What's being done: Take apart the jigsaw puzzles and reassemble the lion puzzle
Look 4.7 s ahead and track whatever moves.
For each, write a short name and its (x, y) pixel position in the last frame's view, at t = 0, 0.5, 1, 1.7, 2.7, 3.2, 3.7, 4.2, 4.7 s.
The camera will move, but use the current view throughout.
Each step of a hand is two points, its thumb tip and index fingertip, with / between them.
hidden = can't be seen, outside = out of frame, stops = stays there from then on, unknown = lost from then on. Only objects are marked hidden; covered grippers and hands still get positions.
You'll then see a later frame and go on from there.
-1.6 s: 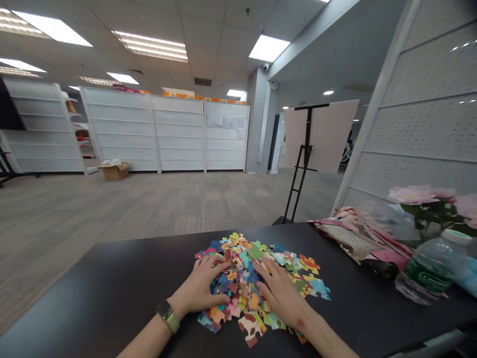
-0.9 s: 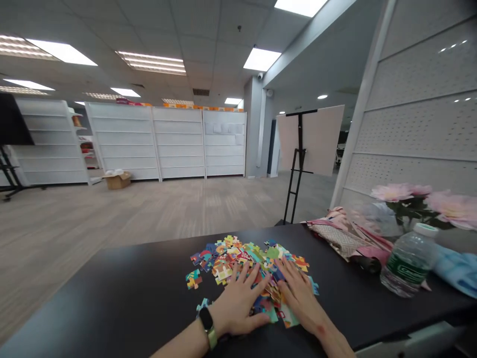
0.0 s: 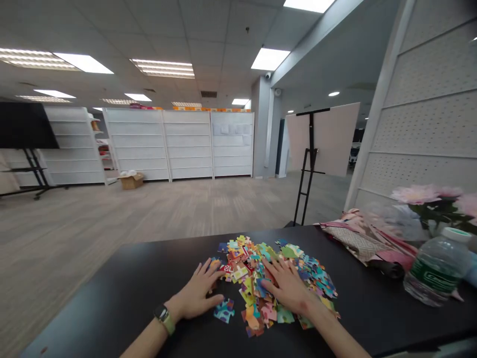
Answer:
pile of colorful jigsaw pieces: (267, 281) (274, 282) (272, 283) (258, 285) (263, 278) (261, 281) (270, 287) (265, 286) (270, 280)
left hand: (226, 300)/(227, 275) (277, 353)/(274, 299) (266, 284)/(263, 258) outside/(263, 309) (238, 302)/(245, 272) (237, 312)/(240, 264) (266, 301)/(269, 271) (251, 272)/(250, 255) (244, 342)/(253, 276)
right hand: (262, 280)/(262, 260) (283, 298)/(279, 275) (289, 269)/(290, 255) (259, 290)/(256, 264) (262, 235)/(263, 228) (243, 269)/(239, 256) (275, 331)/(273, 288) (290, 280)/(293, 262) unknown

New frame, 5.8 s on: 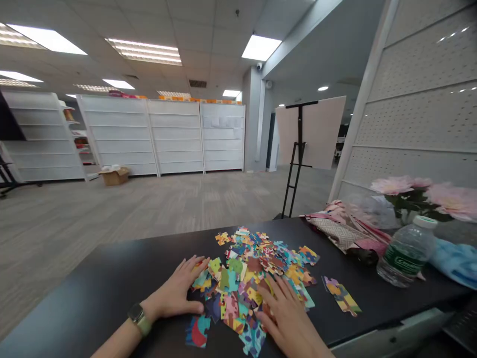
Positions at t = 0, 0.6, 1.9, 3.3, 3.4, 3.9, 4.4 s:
pile of colorful jigsaw pieces: (252, 278) (263, 277) (262, 268) (264, 275) (270, 276) (261, 275) (270, 271)
dark blue corner puzzle piece: hidden hidden hidden hidden hidden (212, 287) (190, 325)
left hand: (204, 313)/(209, 261) (228, 350)/(229, 285) (221, 326)/(231, 268) (253, 258)/(252, 260) (253, 276)/(254, 271) (213, 288)/(216, 272) (175, 347)/(191, 338)
right hand: (258, 312)/(254, 286) (272, 313)/(268, 284) (272, 243)/(276, 233) (286, 246)/(279, 239) (302, 247)/(293, 240) (289, 271)/(291, 251) (257, 324)/(252, 302)

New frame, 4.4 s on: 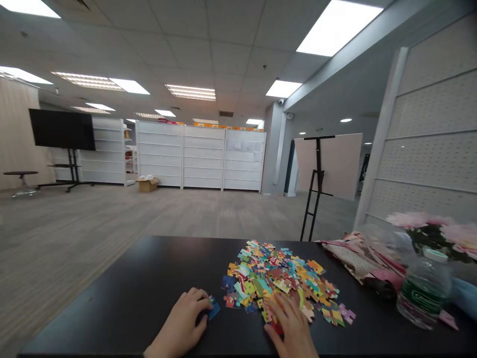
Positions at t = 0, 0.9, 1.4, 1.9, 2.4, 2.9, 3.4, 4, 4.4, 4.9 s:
yellow puzzle piece with lion's chest and grass: hidden hidden hidden (211, 282) (200, 287) (199, 287) (185, 292) (177, 292) stops
yellow corner puzzle piece with lion's back: (315, 266) (315, 266) (315, 266) (315, 266) (315, 266) (277, 268) (236, 270) (200, 302) stops
orange and yellow patterned puzzle piece: hidden hidden hidden hidden (229, 259) (215, 266) stops
left hand: (203, 316)/(214, 314) (206, 333)/(209, 320) (203, 331)/(209, 317) (209, 282)/(213, 271) (198, 297)/(205, 278) (198, 294)/(206, 280) (188, 303)/(194, 280) (180, 305)/(188, 284) (179, 303)/(187, 297) (178, 315)/(190, 286)
right hand: (268, 324)/(264, 303) (287, 299)/(274, 288) (285, 311)/(277, 295) (221, 272)/(215, 255) (228, 265)/(227, 258) unknown

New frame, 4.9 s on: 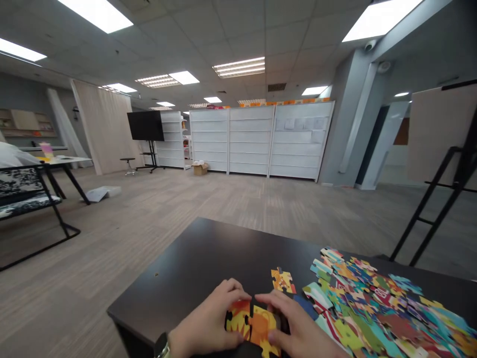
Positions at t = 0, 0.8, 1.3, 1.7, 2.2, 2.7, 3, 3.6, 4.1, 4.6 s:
yellow corner puzzle piece with lion's back: (265, 329) (261, 314) stops
orange and yellow patterned puzzle piece: (282, 281) (282, 281) (282, 281) (282, 281) (281, 289) (242, 270) (212, 279) (213, 279) (218, 279) (207, 281)
lion face puzzle piece: hidden hidden hidden hidden hidden hidden hidden hidden (400, 283) (406, 291)
left hand: (240, 344)/(253, 306) (248, 351)/(250, 313) (247, 344)/(251, 310) (219, 273)/(226, 268) (252, 297)/(260, 286) (241, 264)/(241, 255) (212, 271)/(211, 263) (217, 270)/(218, 264) (225, 278)/(230, 272) (243, 278)/(250, 274)
right hand: (274, 343)/(255, 303) (265, 316)/(265, 309) (267, 325)/(254, 306) (310, 291)/(290, 267) (291, 297)/(277, 274) (298, 290)/(283, 271) (322, 275)/(316, 258) (361, 296)/(357, 292) (403, 287)/(381, 271) (418, 301)/(393, 280)

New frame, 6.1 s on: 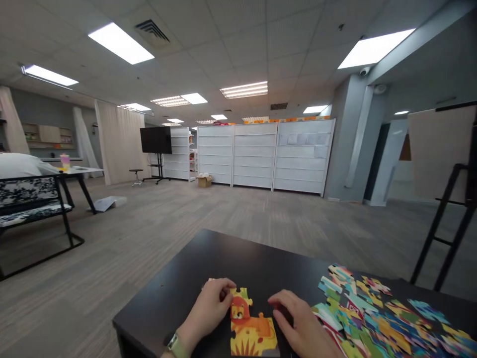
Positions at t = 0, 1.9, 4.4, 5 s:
yellow puzzle piece with lion's chest and grass: (243, 340) (242, 329) hidden (232, 345)
left hand: (231, 294)/(237, 291) outside unknown

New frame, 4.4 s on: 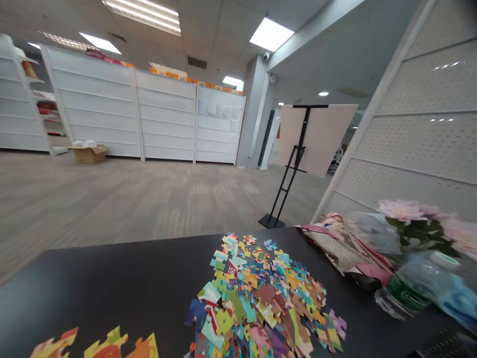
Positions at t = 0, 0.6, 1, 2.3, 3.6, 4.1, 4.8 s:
yellow puzzle piece with lion's chest and grass: hidden outside outside (128, 353) stops
yellow corner puzzle piece with lion's back: (144, 349) (144, 349) (155, 347) (158, 340) stops
lion face puzzle piece: (107, 348) (107, 348) (136, 320) stops
light blue and yellow puzzle piece: hidden hidden (258, 245) (145, 278) (134, 286) stops

